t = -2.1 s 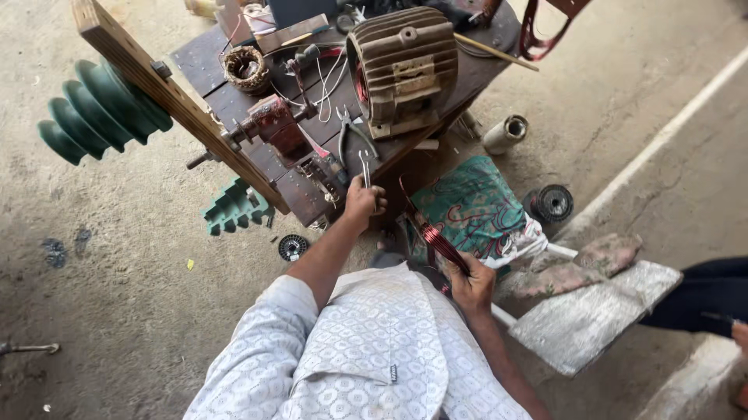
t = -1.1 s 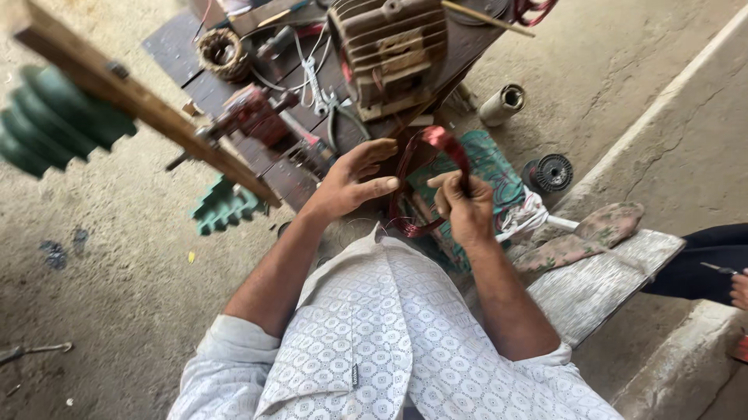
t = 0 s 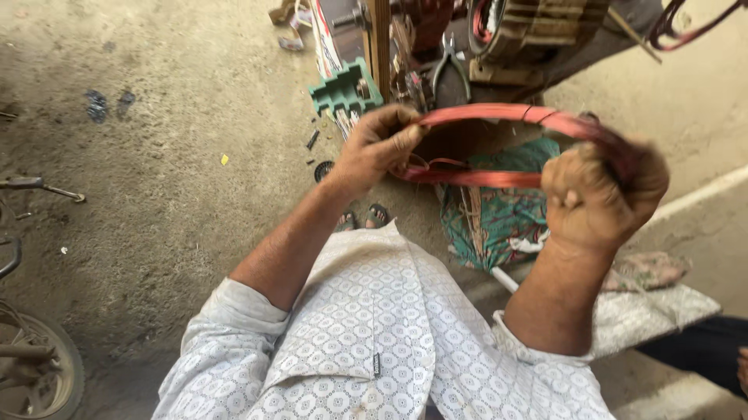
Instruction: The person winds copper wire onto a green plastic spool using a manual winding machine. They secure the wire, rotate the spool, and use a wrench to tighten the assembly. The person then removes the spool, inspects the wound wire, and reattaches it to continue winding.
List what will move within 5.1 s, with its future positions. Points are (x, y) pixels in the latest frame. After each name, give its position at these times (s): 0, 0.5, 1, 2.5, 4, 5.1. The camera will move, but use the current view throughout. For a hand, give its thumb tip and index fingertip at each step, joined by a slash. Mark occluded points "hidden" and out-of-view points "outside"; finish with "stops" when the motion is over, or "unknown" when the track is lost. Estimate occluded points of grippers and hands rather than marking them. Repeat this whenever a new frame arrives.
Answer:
coil of red copper wire: (514, 145) (563, 131) (623, 47) outside outside (416, 32)
left hand: (417, 134)/(422, 132) (268, 18)/outside outside outside outside outside
right hand: (598, 164)/(594, 150) (621, 121)/(620, 124) (709, 43)/(683, 53) outside (414, 18)/(445, 70) (385, 99)/(397, 104)

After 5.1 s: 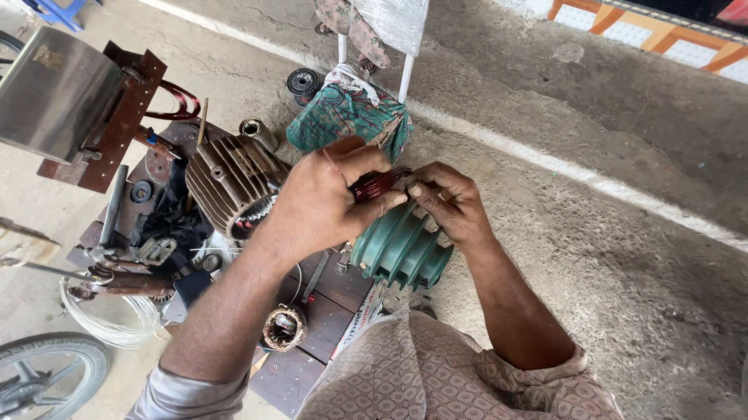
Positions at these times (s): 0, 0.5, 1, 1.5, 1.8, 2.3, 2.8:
coil of red copper wire: (379, 184) (380, 176) (380, 188) (388, 185) (392, 183) (394, 187) (403, 181)
left hand: (401, 200)/(383, 176) (414, 196)/(382, 173) (381, 198)/(365, 188) (385, 195)/(368, 183) (399, 191)/(370, 183) (396, 192)/(377, 186) (398, 190)/(389, 172)
right hand: (415, 190)/(408, 184) (420, 196)/(407, 185) (418, 213)/(410, 207) (424, 229)/(416, 229) (455, 228)/(450, 220) (437, 246)/(434, 237) (427, 240)/(424, 237)

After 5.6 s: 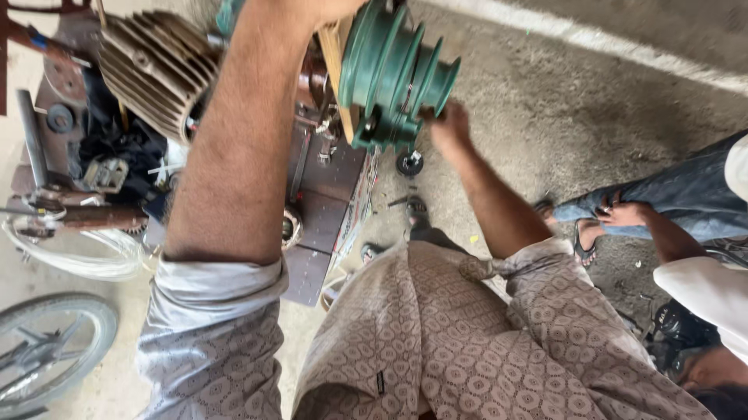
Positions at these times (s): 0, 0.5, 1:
right hand: (416, 102)/(416, 94) (415, 89)/(436, 89) (386, 167)/(391, 176)

